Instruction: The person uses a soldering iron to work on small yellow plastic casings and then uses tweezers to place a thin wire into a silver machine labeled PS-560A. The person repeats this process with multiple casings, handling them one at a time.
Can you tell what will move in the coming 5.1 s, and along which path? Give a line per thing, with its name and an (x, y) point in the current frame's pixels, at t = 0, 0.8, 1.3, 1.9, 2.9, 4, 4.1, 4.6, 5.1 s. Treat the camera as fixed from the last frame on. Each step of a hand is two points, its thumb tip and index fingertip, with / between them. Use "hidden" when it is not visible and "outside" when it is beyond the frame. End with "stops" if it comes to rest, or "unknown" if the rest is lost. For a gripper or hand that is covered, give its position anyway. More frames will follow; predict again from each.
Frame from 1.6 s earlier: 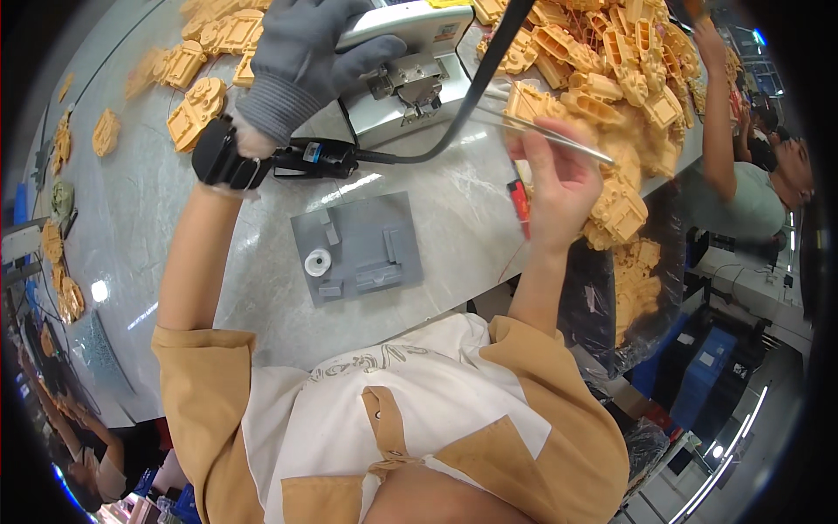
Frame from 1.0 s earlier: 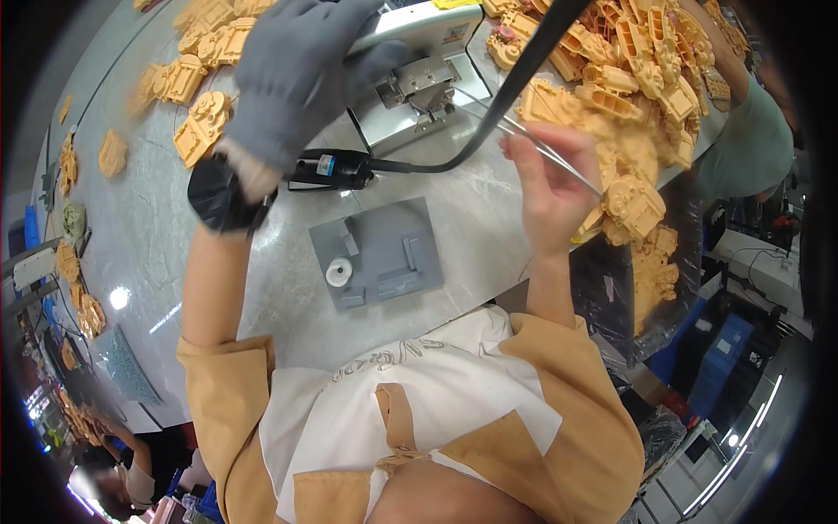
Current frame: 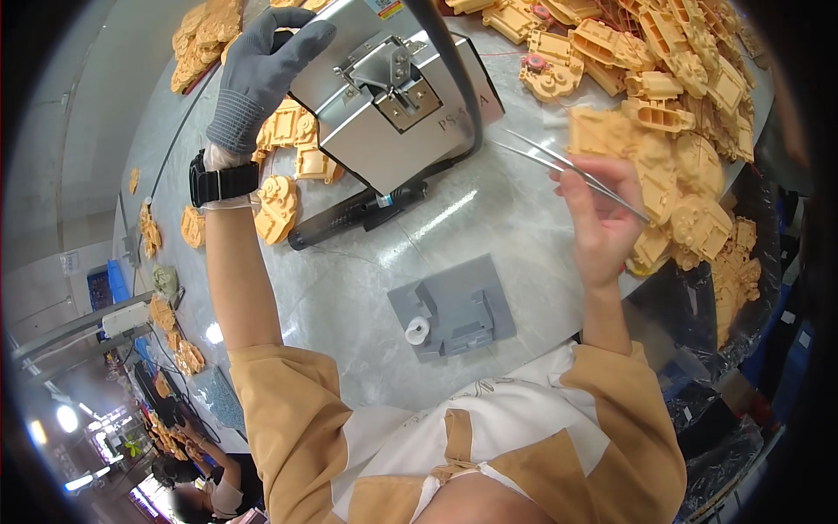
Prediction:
silver PS-560A screw feeder machine: (393, 85) (401, 84) (418, 113) (425, 125) (428, 127) stops
metal tweezers: (574, 172) (563, 166) (508, 254) (510, 254) (547, 237) (517, 214) stops
left hand: (302, 41)/(299, 31) (330, 37)/(319, 27) (411, 109)/(382, 78) (420, 121)/(386, 88) (412, 52)/outside stops
right hand: (561, 178)/(575, 164) (543, 166)/(551, 157) (489, 259)/(493, 251) (488, 261)/(491, 251) (507, 222)/(521, 217) (501, 210)/(508, 209) (501, 210)/(508, 209) (503, 212)/(513, 210) (500, 214)/(506, 207)

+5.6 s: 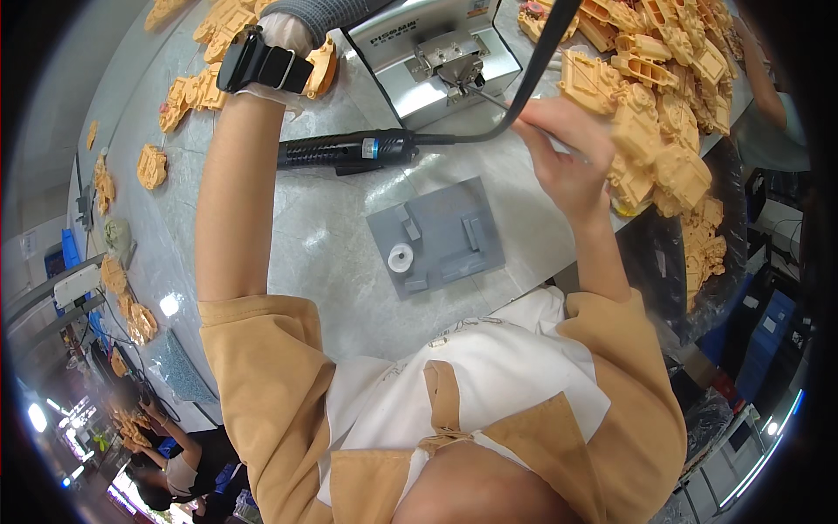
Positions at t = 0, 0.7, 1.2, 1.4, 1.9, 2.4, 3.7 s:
silver PS-560A screw feeder machine: (431, 43) (433, 44) (430, 44) (431, 43) (431, 44) (431, 44) (437, 19)
metal tweezers: (526, 121) (530, 121) (526, 115) (527, 115) (527, 115) (528, 119) (697, 33)
left hand: outside outside outside outside outside outside (465, 22)/outside
right hand: (516, 117)/(517, 109) (508, 122)/(522, 113) (502, 113)/(513, 106) (504, 113)/(514, 106) (508, 113)/(514, 104) (514, 116)/(515, 107) (692, 22)/(693, 10)

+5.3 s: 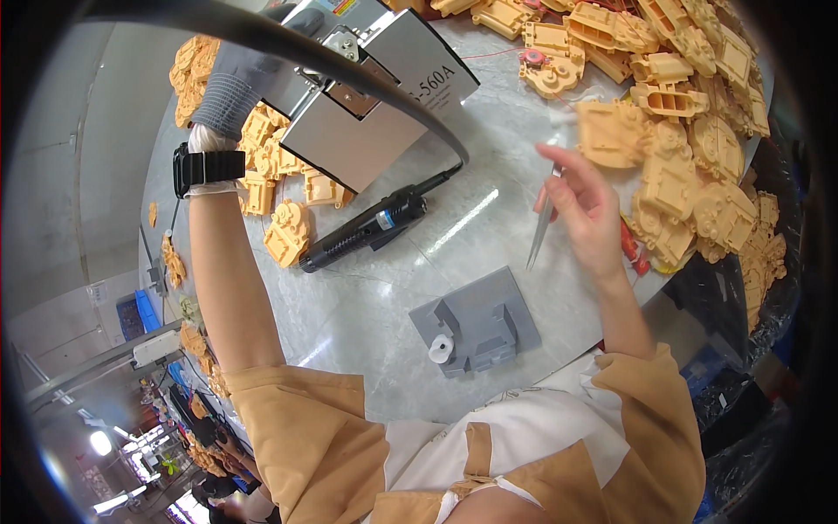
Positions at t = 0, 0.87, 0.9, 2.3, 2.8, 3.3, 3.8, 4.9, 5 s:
silver PS-560A screw feeder machine: (360, 81) (360, 77) (359, 78) (348, 73) (358, 67) (372, 64) (375, 65) (383, 72) (385, 71)
metal tweezers: (545, 216) (579, 165) (582, 162) (596, 206) (418, 108) (395, 102) (398, 110) (392, 107) (402, 109)
left hand: (297, 36)/(287, 14) (309, 8)/(300, 10) (309, 7)/(299, 9) (291, 7)/(297, 7) (314, 8)/(314, 10) (323, 7)/(314, 5) (327, 9)/(314, 12) (338, 14)/(316, 9) (342, 14)/(321, 11)
right hand: (548, 180)/(540, 146) (566, 180)/(550, 160) (568, 176)/(551, 159) (612, 223)/(599, 199) (367, 109)/(414, 105) (366, 102)/(375, 89) (396, 122)/(370, 93) (404, 117)/(393, 108) (412, 119)/(401, 110)

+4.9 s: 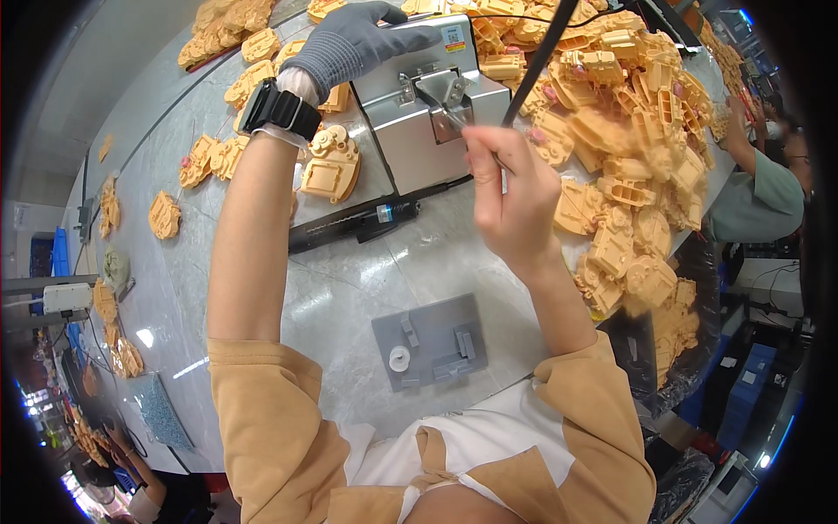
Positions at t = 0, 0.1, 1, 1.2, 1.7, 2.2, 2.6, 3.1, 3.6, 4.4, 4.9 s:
silver PS-560A screw feeder machine: (426, 102) (427, 102) (426, 98) (425, 101) (426, 100) (427, 100) (428, 101) (427, 101) (430, 106) (442, 138) (436, 156)
metal tweezers: (469, 135) (477, 140) (469, 129) (472, 136) (469, 133) (472, 136) (472, 141) (472, 139) (474, 153) (503, 294) (554, 249)
right hand: (471, 146)/(473, 137) (477, 149)/(479, 140) (470, 138)/(472, 132) (473, 142)/(476, 136) (466, 137)/(469, 130) (466, 144)/(468, 135) (467, 149)/(469, 140) (469, 147)/(467, 136) (480, 169)/(478, 157) (514, 303)/(512, 298) (583, 269)/(572, 257)

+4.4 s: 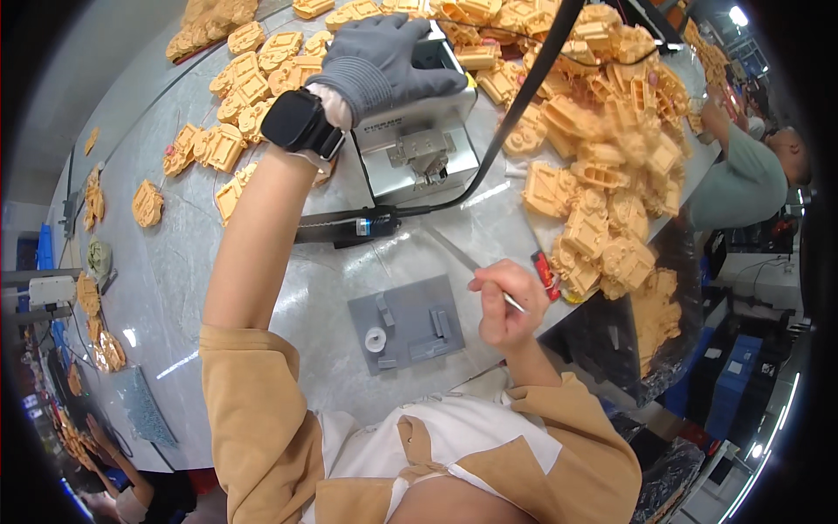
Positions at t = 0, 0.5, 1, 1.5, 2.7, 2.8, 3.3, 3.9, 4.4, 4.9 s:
silver PS-560A screw feeder machine: (412, 121) (407, 138) (409, 143) (404, 141) (404, 140) (403, 138) (409, 142) (414, 143) (401, 143) (404, 142)
metal tweezers: (474, 267) (524, 224) (506, 229) (485, 230) (476, 221) (476, 221) (476, 214) (503, 219) (502, 208) (463, 217)
left hand: (458, 84)/(426, 27) (442, 69)/(422, 23) (450, 75)/(426, 34) (438, 81)/(425, 47) (448, 82)/(427, 36) (438, 73)/(409, 23) (451, 83)/(442, 60) (458, 75)/(434, 36) (445, 72)/(418, 30) (433, 74)/(412, 22)
right hand: (486, 277)/(483, 271) (554, 242)/(543, 231) (506, 224)/(493, 218) (482, 228)/(478, 222) (477, 227)/(474, 222) (475, 228)/(475, 223) (475, 222)/(473, 216) (507, 216)/(491, 209) (510, 204)/(487, 201) (471, 229)/(467, 224)

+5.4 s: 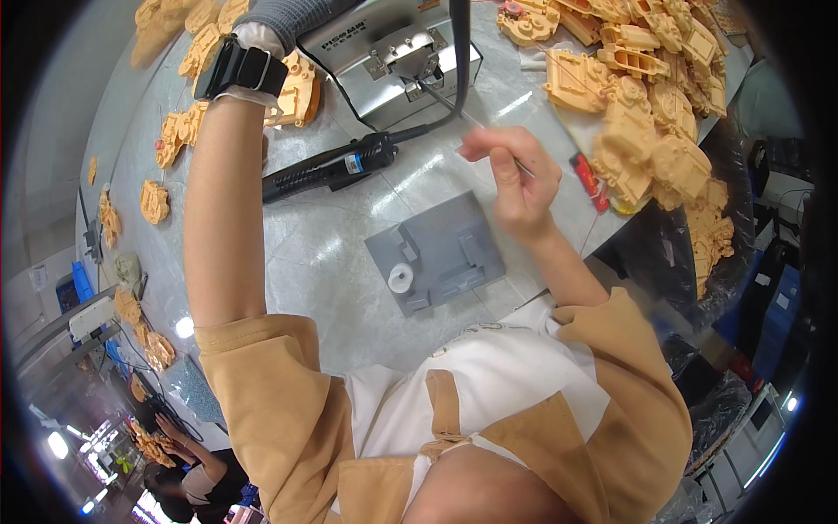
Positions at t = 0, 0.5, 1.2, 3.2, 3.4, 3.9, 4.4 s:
silver PS-560A screw feeder machine: (388, 50) (391, 23) (399, 12) (333, 30) stops
metal tweezers: (477, 127) (552, 121) outside hidden hidden outside outside
left hand: outside outside (422, 26)/outside (275, 49)/(244, 11) (242, 110)/(220, 70) unknown
right hand: (489, 146)/(478, 137) (586, 134)/(564, 125) outside outside unknown

